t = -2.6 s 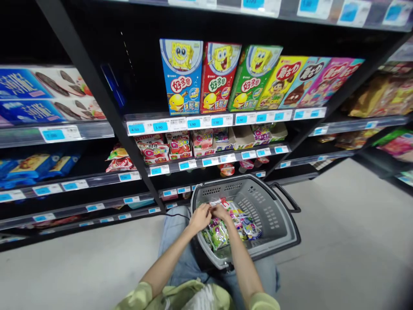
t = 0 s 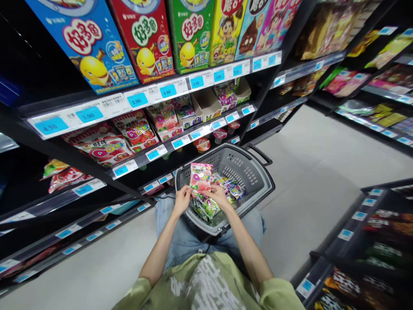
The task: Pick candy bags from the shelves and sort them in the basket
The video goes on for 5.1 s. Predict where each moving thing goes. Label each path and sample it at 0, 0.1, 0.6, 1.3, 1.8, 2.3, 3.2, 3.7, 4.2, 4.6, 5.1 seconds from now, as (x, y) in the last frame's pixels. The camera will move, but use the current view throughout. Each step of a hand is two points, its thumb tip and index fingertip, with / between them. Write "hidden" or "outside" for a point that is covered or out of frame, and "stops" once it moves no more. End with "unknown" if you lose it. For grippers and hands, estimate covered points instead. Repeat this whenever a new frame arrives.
left hand: (193, 188)/(193, 194) (192, 188)/(193, 194) (192, 189)/(193, 193) (193, 189)/(195, 192) (196, 192)/(193, 196) (197, 193)/(193, 195) (198, 193)/(194, 194) (198, 193)/(194, 195) (198, 193)/(194, 195) (198, 192)/(194, 190) (201, 200)/(198, 181)

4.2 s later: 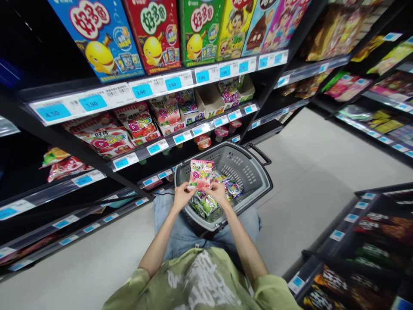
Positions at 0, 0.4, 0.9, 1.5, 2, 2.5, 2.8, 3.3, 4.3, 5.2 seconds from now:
pink peach gummy candy bag: (201, 174) (202, 173) (203, 180) (193, 183) (202, 182) (202, 182) (202, 182) (205, 185) stops
left hand: (197, 189)/(193, 190) (197, 187)/(194, 185) (200, 196)/(198, 177) (189, 185)/(192, 180) (197, 191)/(198, 200) (198, 191)/(199, 200) (198, 191)/(199, 199) (200, 193)/(199, 202) (202, 195)/(200, 206) (199, 190)/(196, 200)
right hand: (202, 190)/(209, 192) (203, 189)/(209, 192) (201, 192)/(206, 194) (203, 186)/(201, 188) (213, 179)/(209, 183) (215, 177)/(213, 186) (215, 178)/(213, 184) (214, 179)/(214, 177) (215, 181)/(217, 179) (212, 183)/(213, 178)

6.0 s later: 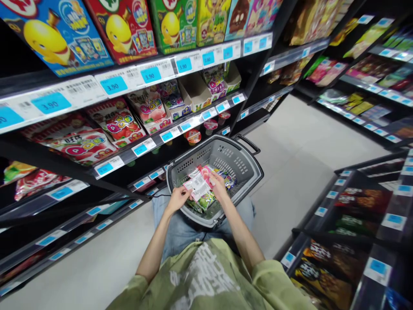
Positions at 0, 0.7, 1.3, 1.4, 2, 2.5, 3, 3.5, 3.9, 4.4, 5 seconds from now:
pink peach gummy candy bag: (199, 182) (200, 181) (199, 181) (200, 181) (198, 178) (197, 183) (200, 176) (209, 174) (178, 121) (148, 116) (149, 118)
left hand: (192, 189)/(192, 196) (192, 188)/(189, 196) (191, 186)/(189, 196) (191, 186)/(188, 196) (190, 188)/(191, 190) (192, 199)/(200, 197) (199, 196)/(199, 191) (195, 191)/(195, 194) stops
right hand: (209, 174)/(207, 174) (211, 173)/(210, 172) (210, 174)/(210, 173) (210, 174)/(210, 173) (211, 175)/(209, 173) (199, 185)/(197, 186) (198, 185)/(199, 176) (204, 178)/(204, 176) (178, 125)/(183, 118) (145, 106)/(147, 104) (150, 108)/(154, 111)

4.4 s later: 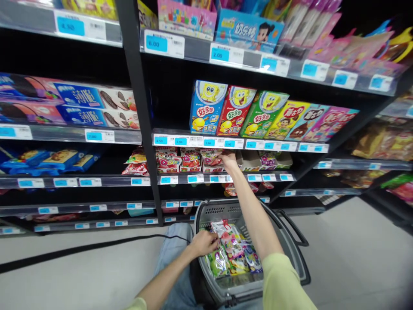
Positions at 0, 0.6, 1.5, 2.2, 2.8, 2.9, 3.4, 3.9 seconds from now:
right hand: (216, 153)/(216, 152) (217, 155)/(218, 157) (226, 179)/(222, 171) (242, 233)/(242, 230) (241, 236)/(243, 235) (241, 237)/(243, 236) (241, 238)/(242, 237) (240, 244)/(242, 243)

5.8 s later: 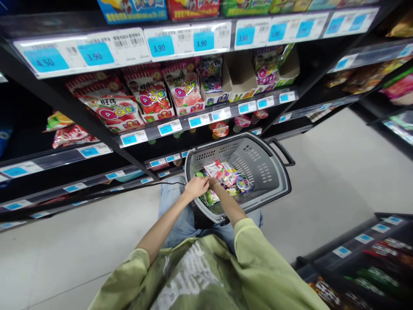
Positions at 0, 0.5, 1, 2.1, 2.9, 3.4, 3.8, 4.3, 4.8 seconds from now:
purple grape gummy candy bag: (212, 183) (216, 176) (221, 167) (214, 174) (212, 177) (206, 179) (220, 177) (213, 175) (213, 172)
left hand: (208, 182)/(209, 182) (208, 181)/(209, 183) (208, 180)/(208, 182) (198, 169)/(199, 169) (196, 169)/(198, 167) (196, 169)/(197, 166) (208, 180)/(209, 167) (209, 184)/(209, 166) (211, 188)/(208, 163)

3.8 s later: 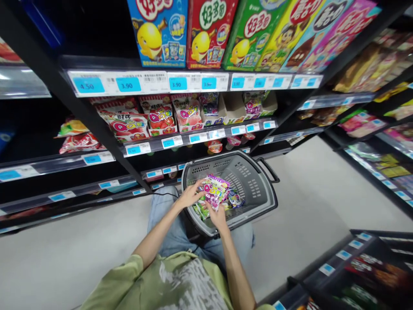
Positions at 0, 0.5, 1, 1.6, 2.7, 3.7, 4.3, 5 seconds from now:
left hand: (205, 192)/(206, 180) (205, 197)/(205, 179) (207, 201)/(205, 176) (205, 200)/(207, 178) (204, 197)/(206, 178) (200, 194)/(207, 183) (203, 191)/(208, 184) (202, 185)/(201, 174)
right hand: (206, 202)/(203, 206) (205, 199)/(205, 199) (212, 194)/(208, 201) (209, 197)/(209, 202) (208, 197)/(208, 200) (212, 197)/(212, 197) (212, 199)/(210, 201) (209, 206)/(202, 202)

